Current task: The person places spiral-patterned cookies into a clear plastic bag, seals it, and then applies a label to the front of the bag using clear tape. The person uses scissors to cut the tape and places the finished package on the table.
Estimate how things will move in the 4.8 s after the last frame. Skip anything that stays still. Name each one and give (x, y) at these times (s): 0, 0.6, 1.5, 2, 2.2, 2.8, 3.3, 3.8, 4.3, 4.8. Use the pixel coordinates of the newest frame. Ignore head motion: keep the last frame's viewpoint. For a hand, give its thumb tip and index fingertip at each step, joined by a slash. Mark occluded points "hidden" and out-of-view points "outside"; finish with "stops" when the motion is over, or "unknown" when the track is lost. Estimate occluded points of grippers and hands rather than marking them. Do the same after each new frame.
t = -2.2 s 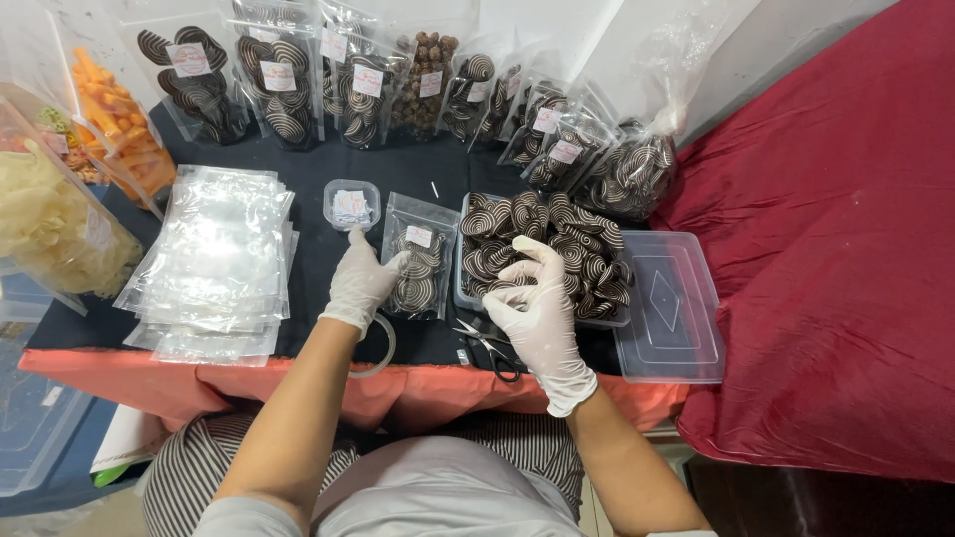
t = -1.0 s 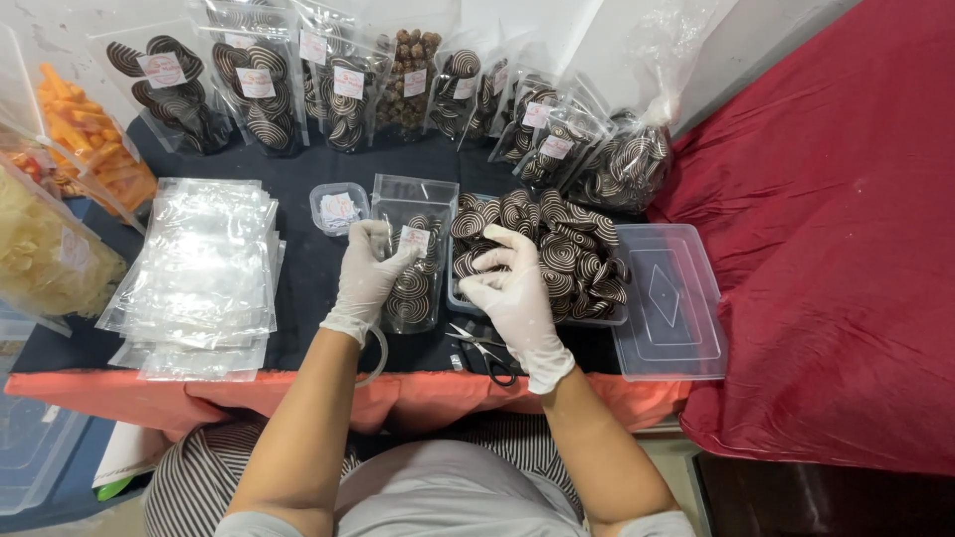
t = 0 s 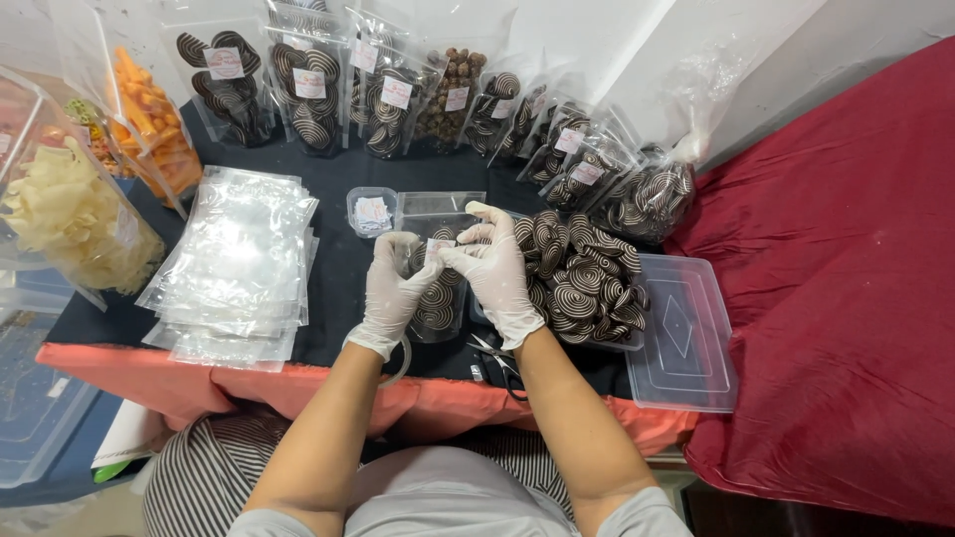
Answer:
left hand: (446, 252)/(415, 237) (441, 250)/(415, 233) (434, 253)/(409, 235) (433, 250)/(410, 233) (435, 251)/(414, 232) (436, 254)/(415, 234) (432, 253)/(414, 237) (423, 251)/(407, 234) stops
right hand: (443, 250)/(475, 208) (441, 249)/(462, 197) (433, 246)/(451, 193) (430, 251)/(449, 198) (432, 249)/(450, 198) (429, 249)/(452, 198) (424, 250)/(450, 196) (423, 251)/(435, 198) (425, 242)/(444, 194) (425, 242)/(443, 194)

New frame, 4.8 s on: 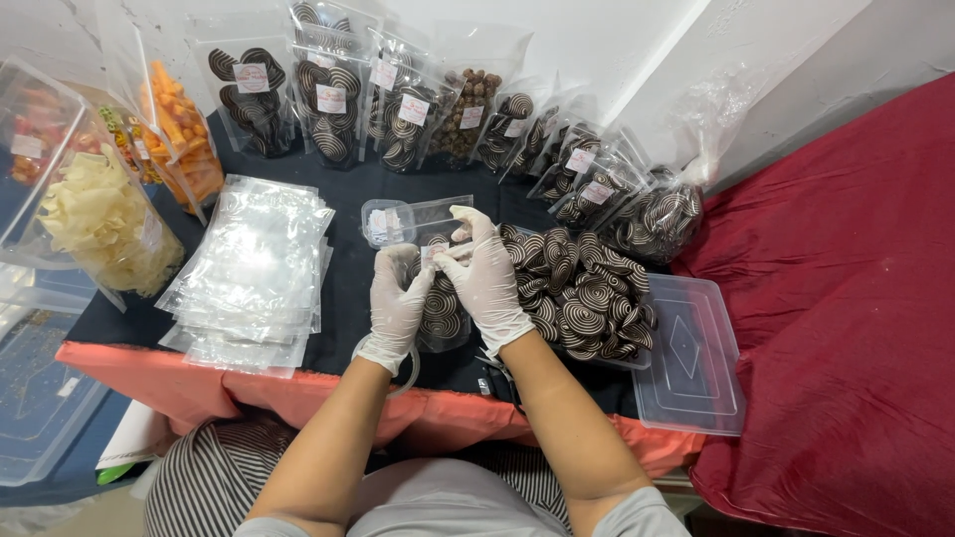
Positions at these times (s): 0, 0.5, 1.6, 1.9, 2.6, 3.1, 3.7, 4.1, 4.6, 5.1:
right hand: (438, 256)/(457, 210) (430, 256)/(447, 210) (437, 259)/(454, 246) (461, 247)/(474, 242) (448, 258)/(455, 246) (441, 266)/(458, 245) (469, 254)/(484, 238) (482, 257)/(501, 240) (445, 263)/(467, 240) (440, 267)/(461, 244)

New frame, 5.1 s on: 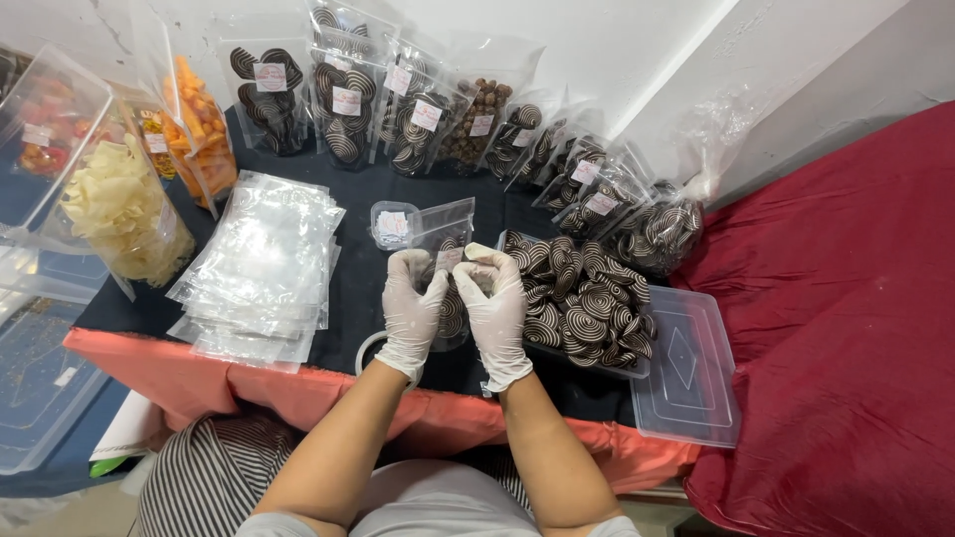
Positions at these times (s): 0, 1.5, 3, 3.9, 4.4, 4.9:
small clear labeled pouch of spiral cookies: (446, 276) (447, 297) (465, 296) (449, 291) (465, 292) (466, 291)
left hand: (444, 269)/(426, 256) (443, 280)/(407, 254) (483, 311)/(492, 276) (451, 271)/(423, 263) (470, 281)/(449, 248) (463, 277)/(452, 247)
right hand: (452, 269)/(474, 248) (509, 294)/(518, 276) (485, 296)/(503, 278) (513, 293)/(530, 278) (479, 273)/(498, 264) (479, 272)/(500, 260)

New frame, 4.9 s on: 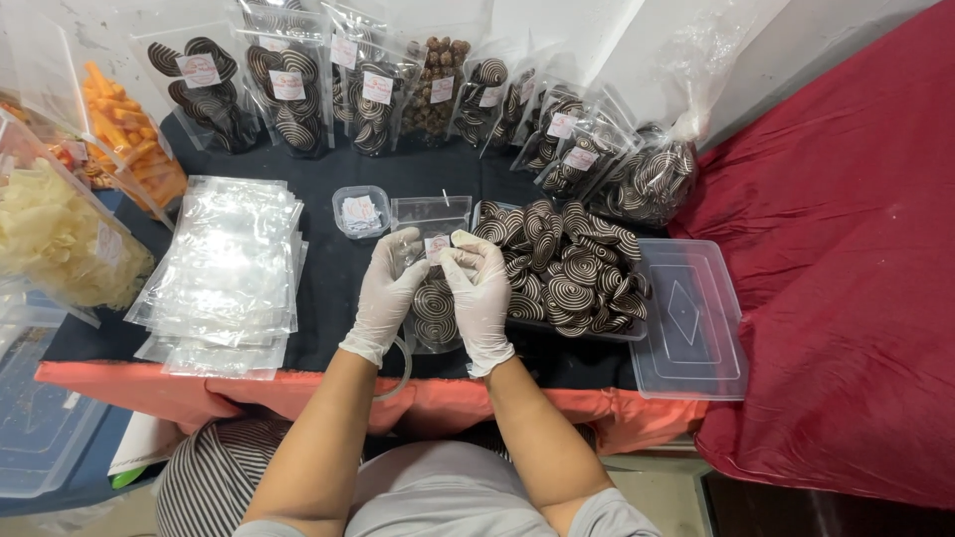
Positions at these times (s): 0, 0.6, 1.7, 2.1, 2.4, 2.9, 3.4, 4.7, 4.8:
left hand: (429, 260)/(414, 229) (427, 256)/(413, 232) (438, 258)/(408, 228) (424, 251)/(405, 230) (415, 255)/(402, 230) (405, 256)/(393, 231) (399, 258)/(388, 228) (396, 244)/(382, 231) (394, 245)/(384, 233)
right hand: (441, 254)/(463, 238) (440, 254)/(461, 242) (439, 259)/(458, 244) (442, 252)/(461, 241) (441, 249)/(458, 241) (433, 252)/(455, 242) (429, 249)/(448, 240) (415, 248)/(430, 236) (415, 250)/(429, 236)

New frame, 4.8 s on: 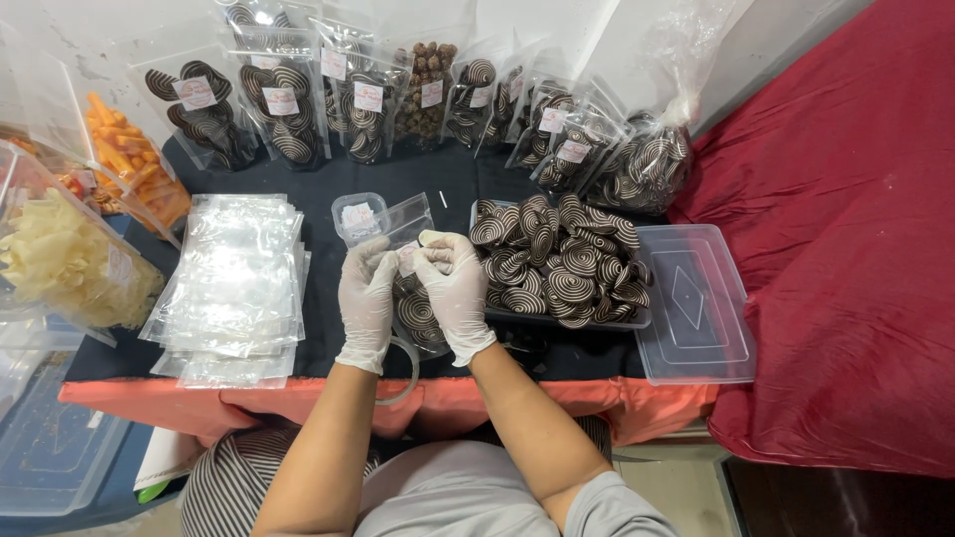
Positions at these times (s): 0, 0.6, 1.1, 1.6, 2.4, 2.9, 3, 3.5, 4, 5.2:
small clear labeled pouch of spiral cookies: (415, 276) (416, 276) (417, 276) (420, 282) (430, 287) stops
left hand: (394, 249)/(383, 238) (392, 251)/(385, 236) (394, 253)/(388, 236) (401, 256)/(393, 237) (441, 262)/(387, 242) (412, 267)/(389, 235) (412, 271)/(388, 235) (428, 275)/(397, 238) (425, 270)/(396, 239) (433, 269)/(413, 240)
right hand: (414, 253)/(427, 239) (415, 254)/(432, 238) (417, 253)/(436, 237) (423, 260)/(453, 227) (430, 256)/(462, 224) (442, 264)/(469, 234) (442, 265)/(469, 235) (439, 264)/(467, 231) (446, 257)/(475, 231) (435, 259)/(481, 225)

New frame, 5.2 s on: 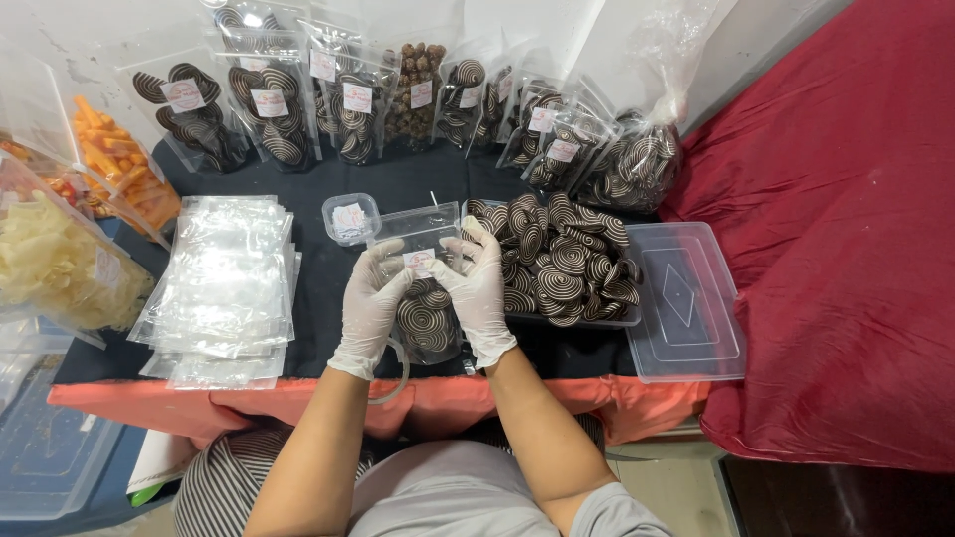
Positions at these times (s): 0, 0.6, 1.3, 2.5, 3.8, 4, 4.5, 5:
small clear labeled pouch of spiral cookies: (424, 283) (420, 282) (416, 284) (411, 287) (402, 275) stops
roll of clear tape: (375, 370) (375, 370) (375, 370) (375, 370) (350, 379) (349, 380) (365, 386) (351, 366)
left hand: (421, 270)/(402, 241) (404, 267)/(387, 241) (407, 264)/(390, 249) (382, 265)/(377, 254) (337, 357)/(340, 350) (330, 358)/(336, 354) (359, 356)/(360, 355) (330, 350)/(334, 346)
right hand: (423, 260)/(469, 225) (422, 258)/(459, 222) (408, 279)/(406, 255) (421, 279)/(419, 250) (420, 337)/(420, 322) (422, 339)/(420, 318) (387, 375)/(387, 331) (403, 362)/(399, 335)

